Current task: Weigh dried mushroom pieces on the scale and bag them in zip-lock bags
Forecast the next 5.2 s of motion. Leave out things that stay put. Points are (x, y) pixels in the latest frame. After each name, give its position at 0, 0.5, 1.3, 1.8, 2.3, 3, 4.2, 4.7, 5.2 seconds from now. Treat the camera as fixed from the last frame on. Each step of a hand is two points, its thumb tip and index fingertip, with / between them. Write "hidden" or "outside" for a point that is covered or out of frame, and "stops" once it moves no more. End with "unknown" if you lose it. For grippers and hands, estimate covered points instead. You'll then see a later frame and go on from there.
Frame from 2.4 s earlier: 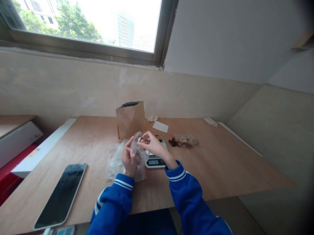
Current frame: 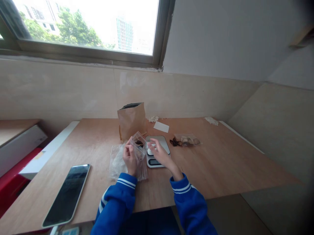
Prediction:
clear zip-lock bag: (139, 146) (141, 145) (151, 154) (152, 151) (152, 152) (153, 153) (155, 154) stops
left hand: (131, 146)/(135, 148) (136, 150)/(135, 147) (138, 144)/(141, 147) (138, 143)/(141, 146) (138, 144)/(141, 147) (139, 144)/(140, 149) (144, 146)/(144, 147) (144, 147)/(143, 147) (147, 147)/(146, 147)
right hand: (148, 144)/(148, 139) (147, 147)/(147, 138) (160, 141)/(163, 148) (164, 141)/(160, 142) (165, 141)/(162, 143) (165, 142)/(164, 145) (162, 144)/(160, 143) (163, 143)/(163, 145) (160, 145)/(160, 145)

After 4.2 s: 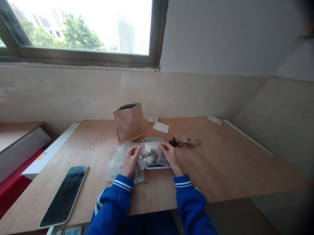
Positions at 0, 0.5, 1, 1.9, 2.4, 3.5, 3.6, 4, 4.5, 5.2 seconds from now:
clear zip-lock bag: (152, 155) (151, 155) (151, 156) (151, 158) (149, 158) (148, 159) (148, 159) (147, 157) (148, 160) (189, 149)
left hand: (141, 147)/(141, 148) (141, 148)/(140, 148) (143, 148)/(143, 148) (145, 149)/(143, 151) (146, 150)/(145, 150) (148, 153)/(148, 153) (148, 153)/(148, 153) (144, 148)/(146, 151) (132, 145)/(144, 152) (128, 139)/(113, 133)
right hand: (159, 144)/(158, 144) (160, 144)/(160, 145) (158, 146)/(157, 146) (155, 148)/(155, 149) (152, 149)/(153, 150) (149, 152)/(149, 153) (149, 152)/(149, 153) (153, 147)/(151, 150) (165, 144)/(161, 150) (193, 142)/(194, 137)

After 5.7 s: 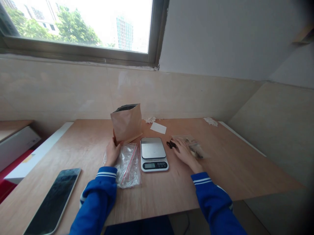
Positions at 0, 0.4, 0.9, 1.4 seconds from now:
brown paper pouch: (127, 123) (131, 130) stops
dark dried mushroom pieces: (171, 144) (169, 142) (152, 144) (153, 145)
right hand: (175, 147)/(171, 141) (171, 142)/(167, 140) (152, 144)/(149, 141) (159, 134)/(155, 130)

